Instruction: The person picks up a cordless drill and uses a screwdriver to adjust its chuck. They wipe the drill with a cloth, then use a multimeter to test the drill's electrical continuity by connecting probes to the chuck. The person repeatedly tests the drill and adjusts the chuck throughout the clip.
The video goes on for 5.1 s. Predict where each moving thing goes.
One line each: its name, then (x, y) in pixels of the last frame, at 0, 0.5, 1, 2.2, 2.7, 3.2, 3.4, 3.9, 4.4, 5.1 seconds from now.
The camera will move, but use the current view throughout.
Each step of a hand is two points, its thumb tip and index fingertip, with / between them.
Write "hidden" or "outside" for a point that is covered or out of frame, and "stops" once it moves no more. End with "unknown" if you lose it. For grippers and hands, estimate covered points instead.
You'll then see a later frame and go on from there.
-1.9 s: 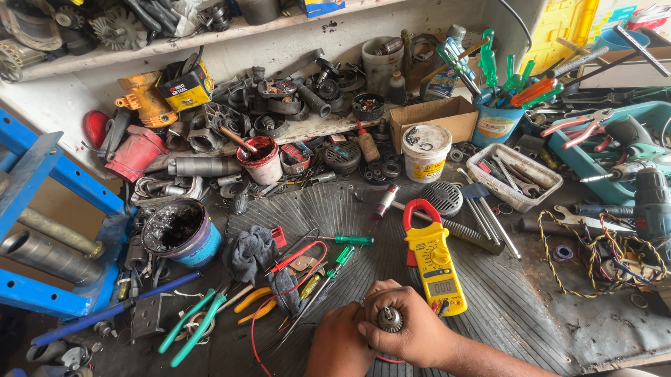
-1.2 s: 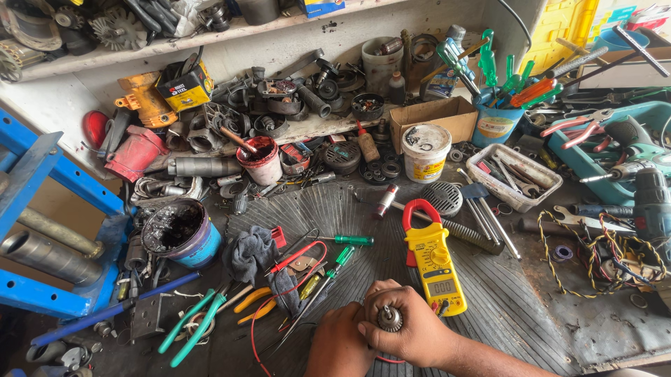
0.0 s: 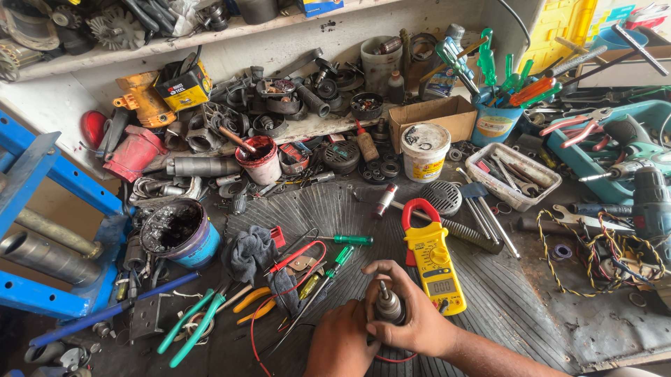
teal and black cordless drill: (390, 315) (388, 309) (388, 311) (376, 268) (379, 272) (391, 278) (389, 283) (392, 283) (391, 283) (394, 292)
left hand: (375, 341)/(368, 313) (378, 337)/(362, 286) (376, 342)/(367, 312) (359, 297)/(353, 263) (354, 299)/(355, 266) (368, 323)/(365, 272) (376, 324)/(364, 273) (369, 315)/(364, 282) (373, 319)/(365, 284) (376, 324)/(365, 269)
right hand: (368, 329)/(364, 271) (370, 320)/(362, 288) (369, 322)/(362, 294) (358, 280)/(360, 261) (362, 287)/(371, 256) (370, 288)/(380, 261) (370, 294)/(381, 260) (373, 297)/(388, 265) (372, 296)/(385, 264) (383, 314)/(390, 268)

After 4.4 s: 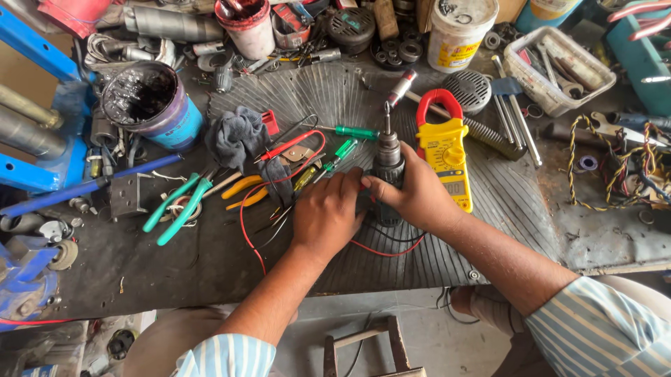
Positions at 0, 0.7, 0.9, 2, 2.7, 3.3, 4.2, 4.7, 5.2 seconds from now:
teal and black cordless drill: (387, 174) (391, 182) (428, 192) (434, 239) (413, 254) (417, 247) (411, 258) (444, 257) (379, 259)
left hand: (361, 210)/(358, 173) (365, 213)/(362, 152) (366, 216)/(337, 162) (376, 277)/(363, 220) (370, 253)/(370, 236) (367, 245)/(380, 213) (377, 252)/(370, 235) (394, 252)/(404, 213) (332, 172)/(361, 175)
right hand: (364, 186)/(383, 153) (374, 204)/(389, 157) (413, 203)/(426, 165) (428, 266)/(438, 188) (397, 272)/(405, 209) (402, 263)/(419, 207) (414, 256)/(414, 208) (402, 226)/(391, 218) (403, 250)/(405, 236)

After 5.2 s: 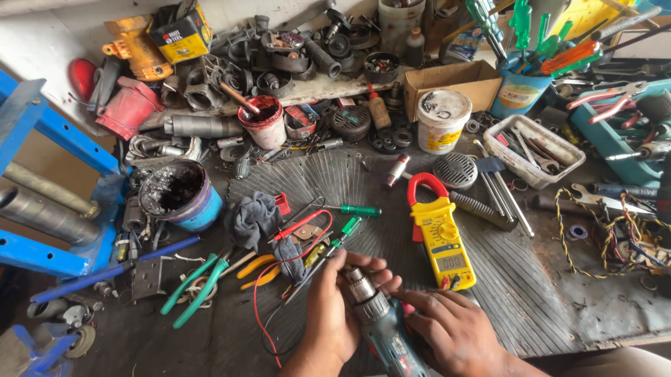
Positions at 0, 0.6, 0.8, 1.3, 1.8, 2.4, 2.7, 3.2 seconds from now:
teal and black cordless drill: (388, 337) (384, 349) (383, 349) (389, 369) (392, 367) (397, 369) (394, 374) (394, 376)
left hand: (339, 252)/(366, 253) (325, 248)/(366, 257) (327, 246)/(354, 270) (339, 261)/(363, 274) (318, 266)/(344, 293) (308, 272)/(334, 300) (315, 276)/(338, 310) (309, 283)/(337, 315)
right hand: (411, 326)/(411, 312) (405, 332)/(408, 329) (409, 345)/(395, 321) (411, 349)/(376, 320) (413, 353)/(390, 317) (416, 369)/(403, 329) (409, 366)/(396, 328) (408, 365)/(390, 332)

